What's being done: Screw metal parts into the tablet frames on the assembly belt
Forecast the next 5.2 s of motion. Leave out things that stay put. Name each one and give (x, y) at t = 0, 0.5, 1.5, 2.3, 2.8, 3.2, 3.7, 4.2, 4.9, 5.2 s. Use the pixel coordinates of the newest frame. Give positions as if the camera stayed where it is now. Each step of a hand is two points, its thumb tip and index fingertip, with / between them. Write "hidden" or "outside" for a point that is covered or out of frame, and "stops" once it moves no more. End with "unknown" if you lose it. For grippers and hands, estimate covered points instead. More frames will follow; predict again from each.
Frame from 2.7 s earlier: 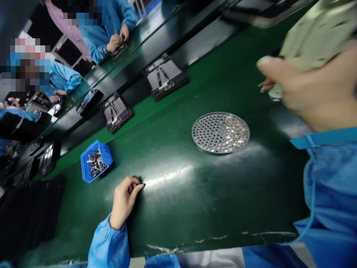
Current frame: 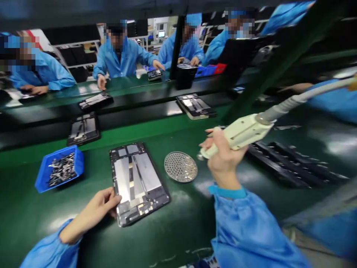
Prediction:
cream electric screwdriver: (240, 134) (196, 140) (187, 140) (184, 139) (183, 139) (183, 140) (182, 140) (166, 183) (141, 202) (137, 203)
small thin metal strip: hidden hidden hidden hidden hidden hidden hidden hidden (115, 148) (148, 171)
left hand: (127, 194)/(111, 203) (122, 150)/(119, 149) (126, 154)/(121, 155) (113, 152)/(113, 149) (110, 148)/(111, 146) (113, 149)/(111, 146) (110, 147)/(111, 148) (116, 150)/(115, 151) (116, 148)/(115, 149) (144, 170)/(144, 171)
right hand: (213, 127)/(212, 136) (175, 138)/(176, 149) (167, 139)/(171, 148) (167, 138)/(169, 149) (166, 138)/(169, 151) (166, 139)/(168, 150) (165, 139)/(168, 150) (160, 188)/(151, 185) (138, 208)/(133, 203) (136, 207)/(133, 203)

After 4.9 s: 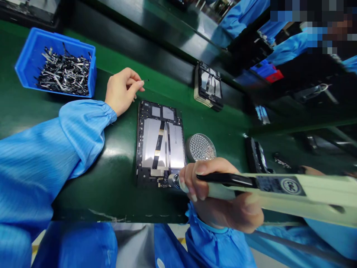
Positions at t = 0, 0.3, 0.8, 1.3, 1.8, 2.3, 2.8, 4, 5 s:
cream electric screwdriver: (273, 192) (256, 189) (243, 196) outside (287, 135) (277, 135) (272, 135) (280, 138) (275, 149)
small thin metal strip: (142, 84) (178, 136) (177, 143) (172, 141) (171, 138) (172, 139) (172, 136) (149, 96) hidden
left hand: (143, 85)/(141, 86) (173, 132)/(172, 133) (172, 140)/(169, 141) (170, 140)/(167, 139) (171, 138)/(168, 139) (170, 138)/(170, 139) (170, 133)/(170, 135) (150, 92)/(143, 91) (147, 93)/(137, 97)
right hand: (253, 195)/(204, 174) (253, 194)/(204, 174) (230, 199)/(191, 182) outside/(289, 145) (265, 121)/(237, 137) (256, 122)/(232, 141) (250, 122)/(229, 141) (259, 125)/(233, 142) (286, 137)/(249, 139)

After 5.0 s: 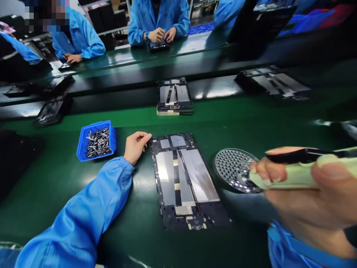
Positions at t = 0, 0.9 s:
cream electric screwdriver: (318, 170) (180, 95)
right hand: (313, 154)/(277, 157) (156, 99)/(155, 111)

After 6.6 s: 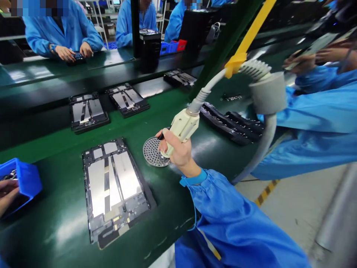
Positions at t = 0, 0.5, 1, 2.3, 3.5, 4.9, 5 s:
cream electric screwdriver: (182, 127) (179, 129) (173, 159) (84, 256) (175, 129) (173, 132) (172, 133)
right hand: (162, 130)/(160, 141) (160, 132)/(160, 142) (169, 153)/(154, 152) outside/(82, 239) (154, 133)/(157, 146) (152, 135)/(153, 144) (152, 135)/(153, 144)

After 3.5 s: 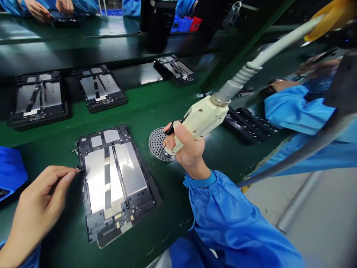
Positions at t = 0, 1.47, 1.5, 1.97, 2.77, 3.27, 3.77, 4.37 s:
cream electric screwdriver: (201, 121) (196, 125) (196, 125) (196, 173) hidden outside outside hidden
small thin metal strip: hidden (89, 180) (89, 180) (107, 195) (112, 207) (123, 207) (132, 202) hidden
right hand: (174, 123)/(171, 139) (170, 126)/(166, 136) (169, 126)/(166, 137) (202, 163)/(169, 152) unknown

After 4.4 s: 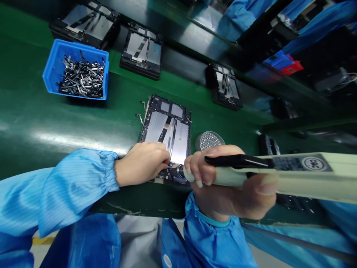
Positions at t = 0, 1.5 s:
cream electric screwdriver: (273, 173) outside
left hand: (165, 164)/(163, 165) (152, 102)/(151, 106)
right hand: (271, 173)/(214, 157) (327, 123)/(247, 127)

